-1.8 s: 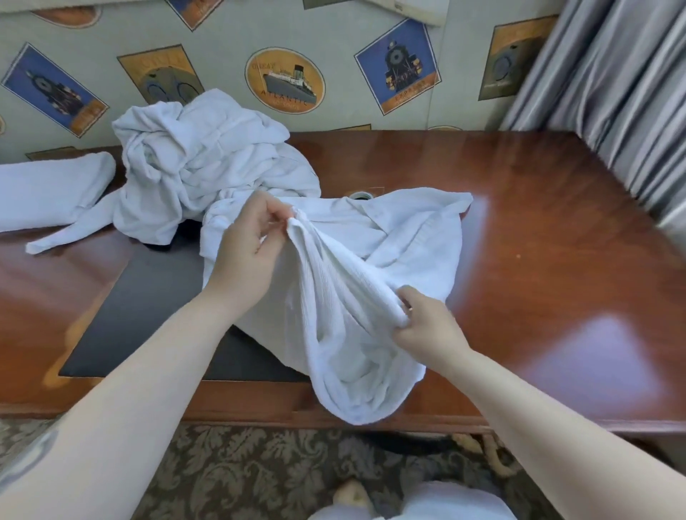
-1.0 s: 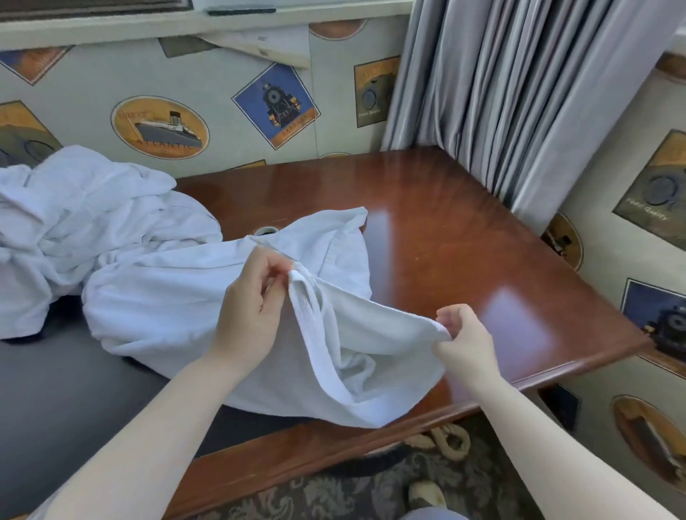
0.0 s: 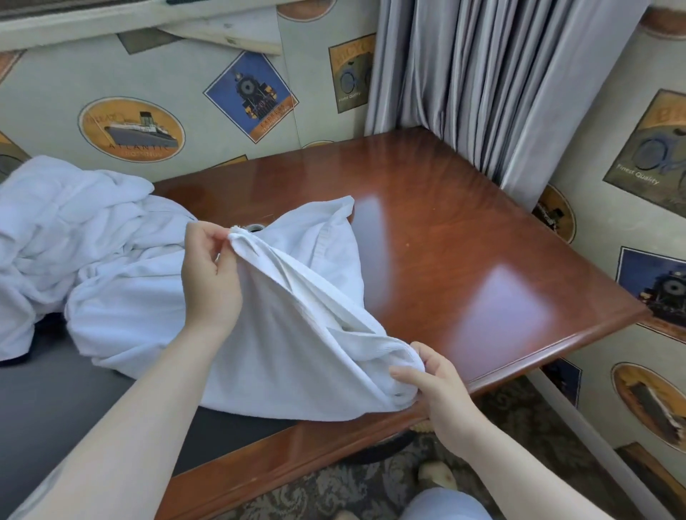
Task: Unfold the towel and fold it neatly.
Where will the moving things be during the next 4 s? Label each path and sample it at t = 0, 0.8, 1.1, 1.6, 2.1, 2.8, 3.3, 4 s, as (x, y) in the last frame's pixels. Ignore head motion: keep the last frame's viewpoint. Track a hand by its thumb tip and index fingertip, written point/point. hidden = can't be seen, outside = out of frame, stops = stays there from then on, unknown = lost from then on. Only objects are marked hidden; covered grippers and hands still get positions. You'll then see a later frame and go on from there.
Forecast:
white towel: (263, 322) (279, 313) (282, 315) (278, 317) (280, 312) (268, 300) (79, 101) outside
left hand: (234, 238)/(232, 237) (260, 227)/(257, 222) (268, 233)/(265, 228) (256, 255)/(260, 253) (248, 264)/(249, 262) (193, 199)/(186, 190) outside unknown
right hand: (385, 374)/(397, 376) (375, 384)/(392, 399) (344, 388)/(348, 401) (427, 342)/(429, 338) (463, 334)/(462, 328) (448, 312)/(445, 316) (302, 190)/(293, 192) outside

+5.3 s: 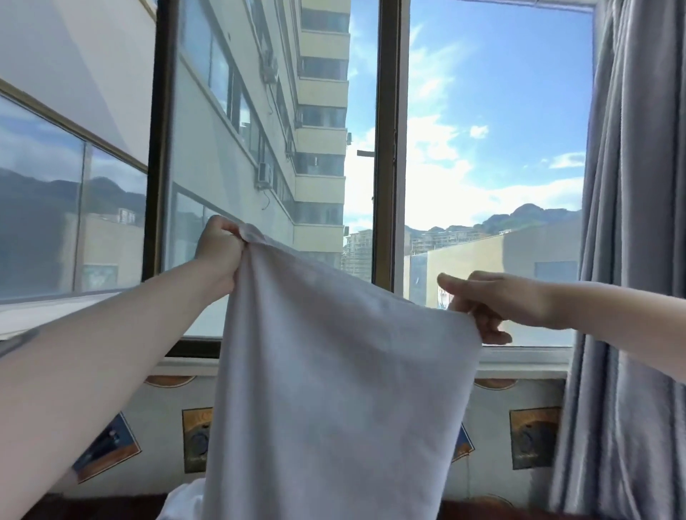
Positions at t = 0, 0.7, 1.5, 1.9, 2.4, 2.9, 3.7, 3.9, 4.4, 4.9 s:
white towel: (338, 418) (347, 436) (351, 426) (358, 412) (388, 395) (381, 400) (385, 435) (381, 436) (359, 402) (356, 412)
left hand: (234, 246)/(243, 231) (264, 251)/(268, 237) (256, 246)/(256, 234) (249, 250)/(248, 234) (263, 280)/(283, 281) (277, 254)/(297, 247) (257, 329)/(274, 344) (262, 307)/(269, 319) (263, 224)/(257, 229) (252, 228)/(250, 242)
right hand: (426, 286)/(469, 344) (476, 372)/(487, 376) (464, 302)/(471, 303) (486, 268)/(501, 284) (505, 224)/(506, 241) (498, 307)/(501, 289) (482, 278)/(475, 272) (480, 305)/(484, 286) (486, 262)/(494, 247) (466, 257)/(480, 258)

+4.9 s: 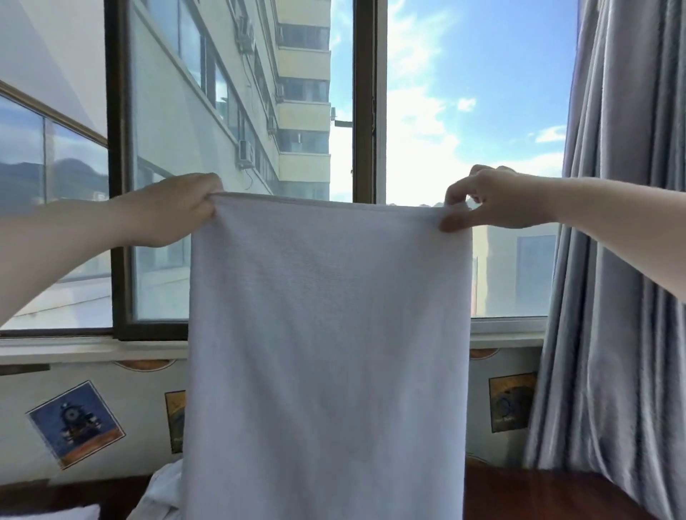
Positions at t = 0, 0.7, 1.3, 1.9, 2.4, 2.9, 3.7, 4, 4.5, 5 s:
white towel: (327, 386) (346, 395) (334, 396) (487, 436) (578, 489) outside outside outside outside outside
left hand: (210, 198)/(208, 214) (236, 205)/(236, 193) (222, 220)/(245, 224) (365, 193)/(366, 204) (341, 377)/(343, 367) outside outside outside outside outside
right hand: (439, 224)/(453, 224) (465, 208)/(451, 188) (470, 203)/(467, 207) (608, 186)/(601, 187) (482, 209)/(487, 213) outside outside outside outside outside

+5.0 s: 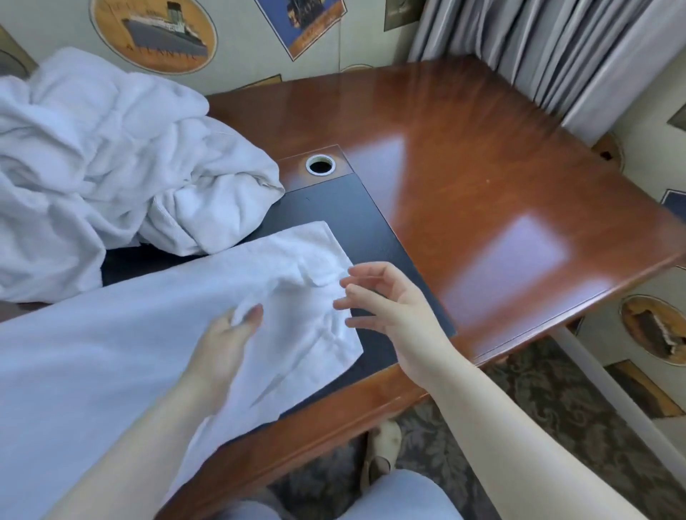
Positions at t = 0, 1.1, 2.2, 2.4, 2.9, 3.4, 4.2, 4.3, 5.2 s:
white towel: (150, 375) (171, 374) (149, 378) (145, 375) (167, 372) (188, 354) (183, 361) (182, 363) (197, 376)
left hand: (259, 306)/(272, 311) (164, 305)/(177, 306) (174, 312)/(186, 302) (176, 300)/(188, 293) (187, 304)/(199, 294) (335, 452)/(354, 393) (254, 388)/(242, 330) (252, 386)/(242, 330) (243, 306)/(233, 269)
right hand: (348, 289)/(348, 277) (389, 405)/(396, 394) (311, 371)/(324, 377) (312, 368)/(316, 379) (404, 404)/(406, 397) (394, 389)/(371, 379) (321, 374)/(329, 342) (254, 379)/(254, 342) (262, 289)/(266, 257)

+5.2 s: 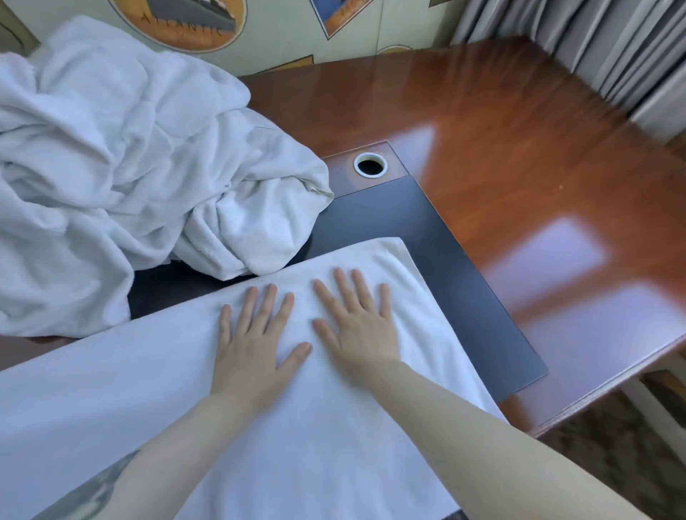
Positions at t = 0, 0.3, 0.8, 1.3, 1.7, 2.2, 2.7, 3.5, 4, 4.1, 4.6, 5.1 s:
white towel: (241, 413) (312, 363) (382, 326) (360, 346) stops
left hand: (304, 341)/(286, 293) (371, 293)/(354, 249) (461, 246)/(444, 209) (312, 297)/(288, 264) (292, 311)/(262, 267) (275, 334)/(254, 288) (221, 324)/(199, 286) (197, 356)/(174, 311) (394, 408)/(389, 349) (419, 409)/(415, 351) (487, 358)/(470, 317) (486, 329)/(473, 293)
right hand: (322, 317)/(323, 278) (373, 279)/(373, 245) (470, 233)/(465, 202) (350, 263)/(345, 230) (306, 365)/(295, 314) outside/(261, 449) outside/(210, 477) (225, 457)/(225, 396) (406, 376)/(419, 335) (418, 372)/(426, 331) (499, 311)/(502, 275) (497, 212)/(505, 186)

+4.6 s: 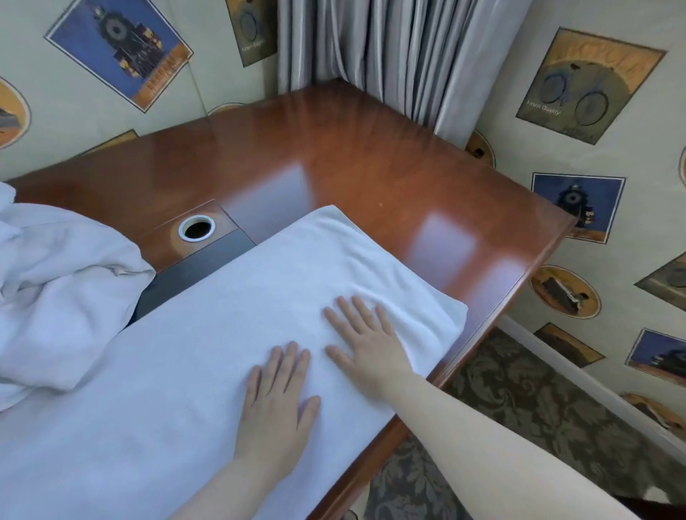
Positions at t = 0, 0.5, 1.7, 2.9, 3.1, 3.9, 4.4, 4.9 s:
white towel: (225, 386) (225, 386) (271, 360) (211, 404) (198, 419) (178, 448) (168, 449) (168, 449)
left hand: (315, 396)/(306, 356) (322, 363)/(311, 328) (347, 235)/(363, 221) (160, 284)/(185, 288) (146, 292)/(170, 303) (242, 360)/(259, 326) (273, 342)/(282, 303) (240, 285)/(259, 254)
right hand: (333, 340)/(331, 303) (323, 243)/(327, 217) (433, 322)/(443, 319) (339, 503)/(303, 468) outside/(293, 488) (243, 462)/(257, 415) (280, 382)/(308, 342) (339, 382)/(364, 363)

